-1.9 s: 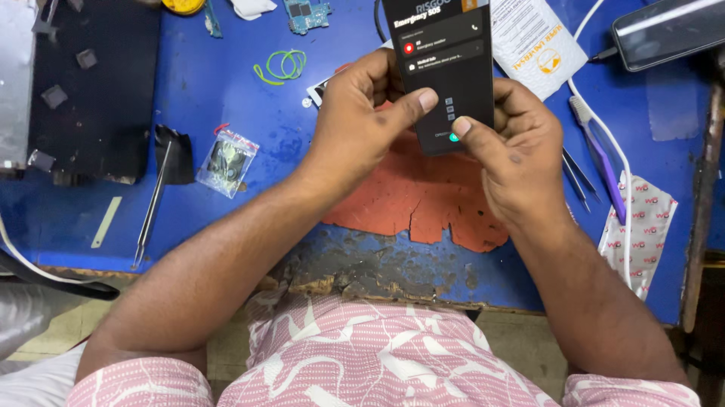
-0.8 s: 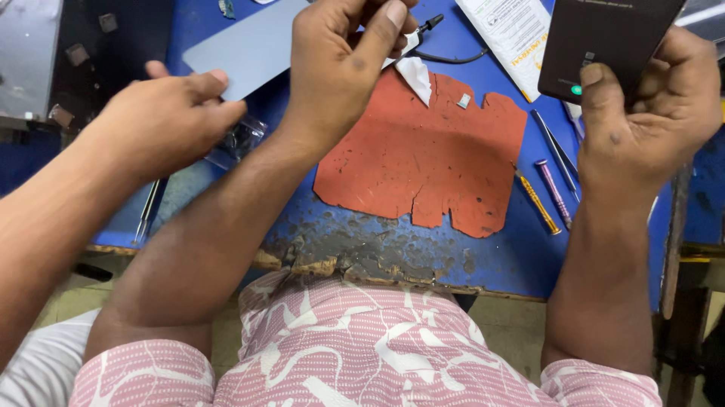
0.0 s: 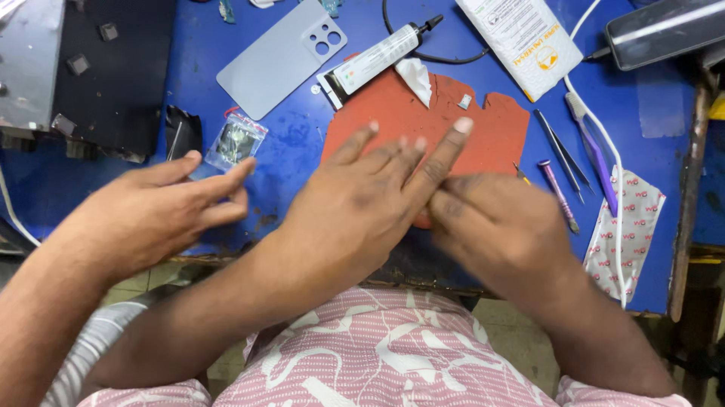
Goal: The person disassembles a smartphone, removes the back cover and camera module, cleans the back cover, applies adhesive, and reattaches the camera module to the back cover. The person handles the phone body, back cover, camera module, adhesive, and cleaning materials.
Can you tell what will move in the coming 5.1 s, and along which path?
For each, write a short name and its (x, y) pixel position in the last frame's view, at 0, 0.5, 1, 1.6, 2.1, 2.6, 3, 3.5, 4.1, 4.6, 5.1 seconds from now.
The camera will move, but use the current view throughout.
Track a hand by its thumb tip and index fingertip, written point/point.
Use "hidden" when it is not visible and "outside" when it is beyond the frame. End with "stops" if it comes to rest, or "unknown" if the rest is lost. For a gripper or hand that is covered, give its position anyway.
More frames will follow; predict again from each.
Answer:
smartphone body: (459, 143) (428, 188) (414, 195) (415, 201) (414, 191) (417, 193) (410, 189) (418, 184) (427, 200) (423, 204) (439, 175)
small SIM tray: (464, 101) (495, 123) (525, 144) (471, 210) (466, 189) (462, 193) hidden hidden hidden hidden hidden
left hand: (422, 195)/(474, 103) (394, 203)/(446, 163) (397, 200)/(441, 164) (400, 199)/(440, 166) (395, 197)/(431, 165) (399, 212)/(434, 179) (402, 207)/(433, 178) (399, 200)/(435, 177) (411, 208)/(440, 182) (408, 211)/(428, 190) (408, 188)/(410, 146)
right hand: (436, 219)/(438, 197) (481, 111)/(458, 92) (525, 146)/(547, 131) (468, 215)/(490, 207) (453, 216)/(470, 193) (470, 194)/(487, 183) (460, 192)/(475, 184) (490, 191)/(499, 175) (440, 218)/(459, 184) (421, 227)/(434, 189) (502, 185)/(517, 166)

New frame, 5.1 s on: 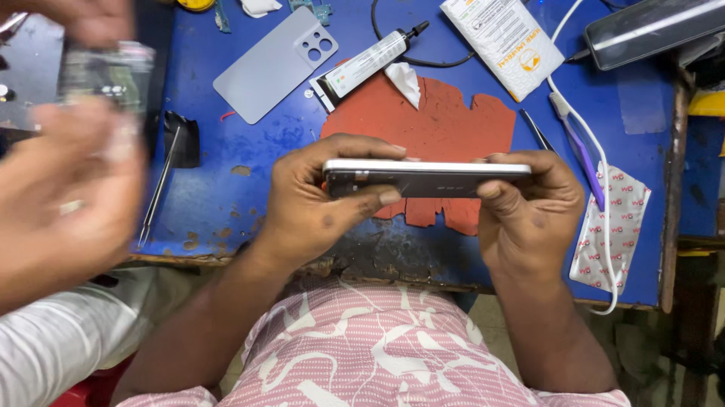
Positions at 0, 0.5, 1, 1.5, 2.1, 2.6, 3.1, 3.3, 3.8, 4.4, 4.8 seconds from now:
smartphone body: (426, 179) (422, 189) (422, 179) (417, 207) (410, 191) (408, 191) (412, 166) (410, 167) (411, 178) (377, 186) (399, 183)
left hand: (396, 191)/(397, 151) (399, 202)/(398, 173) (386, 175)/(387, 127) (266, 140)/(285, 94) (245, 154)/(262, 124) (242, 163)/(258, 135) (243, 168)/(264, 138) (241, 168)/(262, 136) (229, 148)/(241, 113) (60, 115)/(69, 164) (26, 98)/outside
right hand: (487, 186)/(502, 168) (450, 205)/(460, 176) (461, 200)/(465, 172) (443, 231)/(440, 200) (425, 212)/(405, 197) (422, 220)/(401, 198) (431, 180)/(412, 159) (442, 191)/(409, 161) (435, 216)/(403, 180) (422, 226)/(409, 155) (424, 229)/(414, 156)

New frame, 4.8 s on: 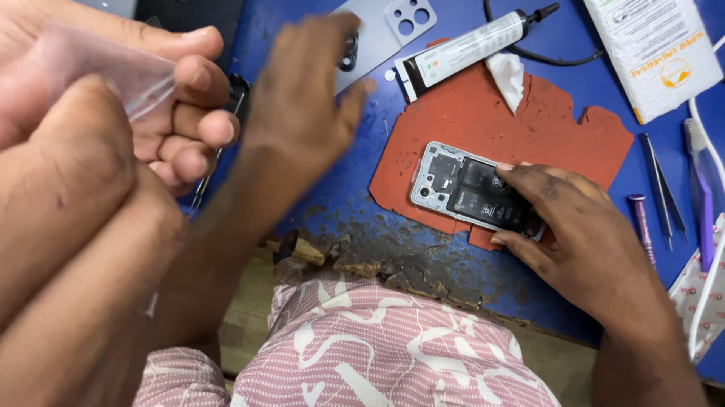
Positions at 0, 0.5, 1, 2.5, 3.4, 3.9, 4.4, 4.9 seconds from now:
smartphone body: (480, 192) (479, 197) (486, 206) (473, 198) stops
iridescent phone back cover: (374, 34) (370, 36) outside (511, 143) (537, 134) (667, 86) (609, 49) (616, 40)
left hand: (218, 48)/(188, 87) (183, 17)/(195, 76) (127, 83)/(128, 132) (510, 125)/(518, 42) outside (424, 7)/(389, 29) outside (88, 18)/outside
right hand: (496, 242)/(505, 168) (503, 223)/(531, 164) (523, 213)/(548, 169) (525, 178)/(552, 169) (534, 174)/(584, 158) (648, 139)/(703, 95) (593, 101)/(646, 53) (597, 86)/(655, 36)

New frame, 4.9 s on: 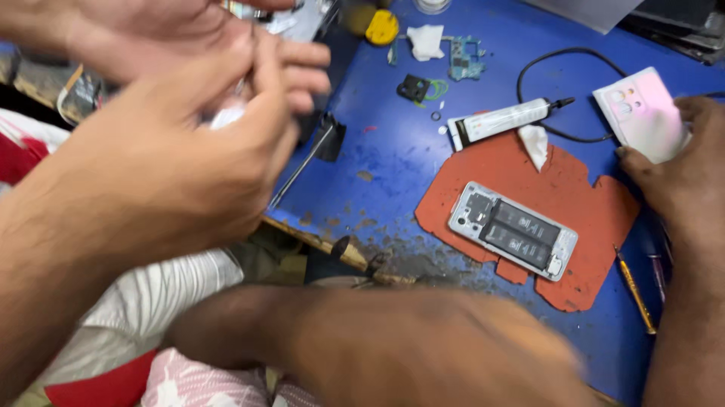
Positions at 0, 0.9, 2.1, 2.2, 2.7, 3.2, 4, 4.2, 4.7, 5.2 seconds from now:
iridescent phone back cover: (643, 115) (598, 160) (584, 165) (585, 163) (583, 168) (594, 176) (569, 179) (571, 181) (559, 176) (564, 184)
left hand: (242, 56)/(260, 41) (385, 121)/(391, 107) (363, 195)/(370, 178) (364, 201)/(370, 183) (364, 211)/(365, 193) (452, 280)/(476, 264) (445, 277)/(477, 257) (449, 279)/(472, 258) (443, 276)/(463, 253) (450, 275)/(470, 255)
right hand: (626, 153)/(681, 115) (579, 189)/(627, 155) (569, 206)/(623, 147) (567, 203)/(620, 145) (561, 205)/(619, 148) (575, 212)/(635, 155) (544, 222)/(611, 157) (549, 220)/(613, 158) (539, 222)/(607, 151) (547, 215)/(607, 153)

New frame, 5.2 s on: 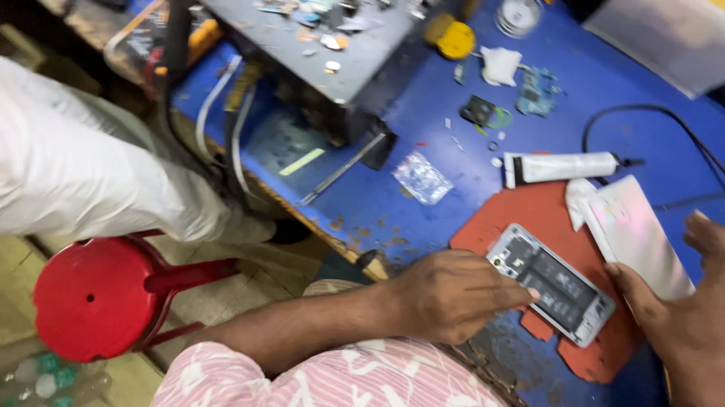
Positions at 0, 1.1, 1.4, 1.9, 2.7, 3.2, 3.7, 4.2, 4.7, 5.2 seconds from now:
iridescent phone back cover: (637, 237) (634, 230) (641, 233) (654, 239) (541, 280) (541, 273) (551, 274) (557, 276) (563, 274) (564, 273)
white packet with orange print: hidden hidden hidden (649, 211) (646, 259) stops
left hand: (505, 306)/(538, 294) (480, 286)/(527, 279) (476, 281)/(521, 269) (485, 224)/(511, 198) (486, 270)/(530, 224) (485, 266)/(533, 221) (492, 266)/(544, 214) (496, 263)/(552, 219) (535, 288)/(594, 237) (532, 283)/(594, 231)
right hand: (608, 264)/(697, 219) (600, 274)/(688, 211) (609, 276)/(692, 214) (622, 312)/(671, 260) (530, 334)/(526, 290) (533, 330)/(530, 288) (557, 333)/(558, 306) (562, 328)/(561, 305) (567, 324)/(565, 297) (594, 335)/(605, 311)

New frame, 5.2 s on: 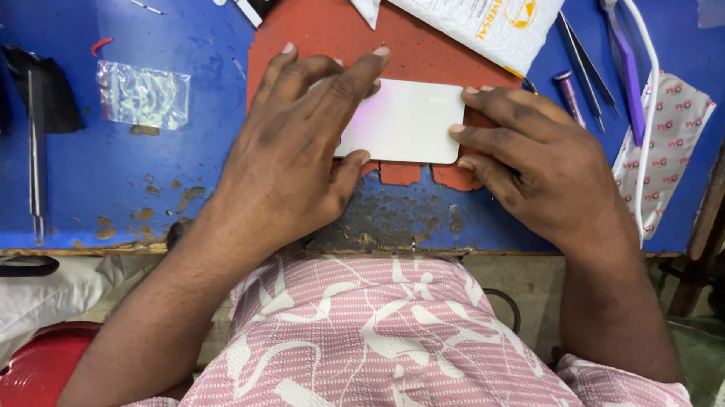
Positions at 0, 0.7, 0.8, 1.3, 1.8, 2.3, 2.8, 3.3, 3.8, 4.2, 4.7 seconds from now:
iridescent phone back cover: (391, 121) (391, 123) (392, 123) (394, 122) (392, 123) (391, 123) (391, 123) (391, 124) (398, 125) (430, 98) (547, 37)
left hand: (365, 157)/(376, 48) (366, 159)/(374, 50) (366, 160)/(374, 52) (366, 159)/(374, 52) (363, 161)/(373, 56) (363, 160)/(372, 56) (361, 159)/(373, 54) (364, 163)/(374, 56) (369, 165)/(384, 61) (392, 162)/(390, 48) (366, 126)/(388, 69)
right hand: (461, 166)/(460, 133) (438, 187)/(461, 101) (460, 177)/(491, 97) (440, 177)/(432, 165) (452, 172)/(446, 160) (438, 179)/(433, 167) (432, 173)/(412, 160) (492, 125)/(495, 85) (468, 150)/(492, 77) (522, 147)/(585, 52) (538, 112)/(574, 67)

